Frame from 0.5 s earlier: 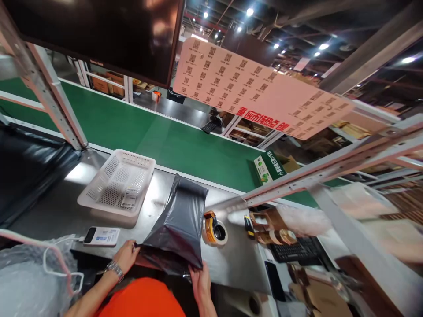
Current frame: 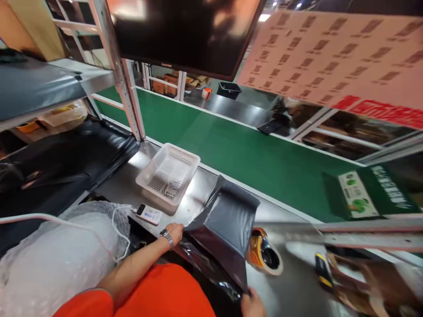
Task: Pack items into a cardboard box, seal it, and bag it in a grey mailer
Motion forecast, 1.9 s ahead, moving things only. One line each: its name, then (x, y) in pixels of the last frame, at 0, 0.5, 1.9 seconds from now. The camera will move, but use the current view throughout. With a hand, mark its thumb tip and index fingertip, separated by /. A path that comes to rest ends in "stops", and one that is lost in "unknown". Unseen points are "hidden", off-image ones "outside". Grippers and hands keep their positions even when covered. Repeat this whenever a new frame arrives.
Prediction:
right hand: (242, 287)/(242, 287) (246, 284)/(245, 282) outside

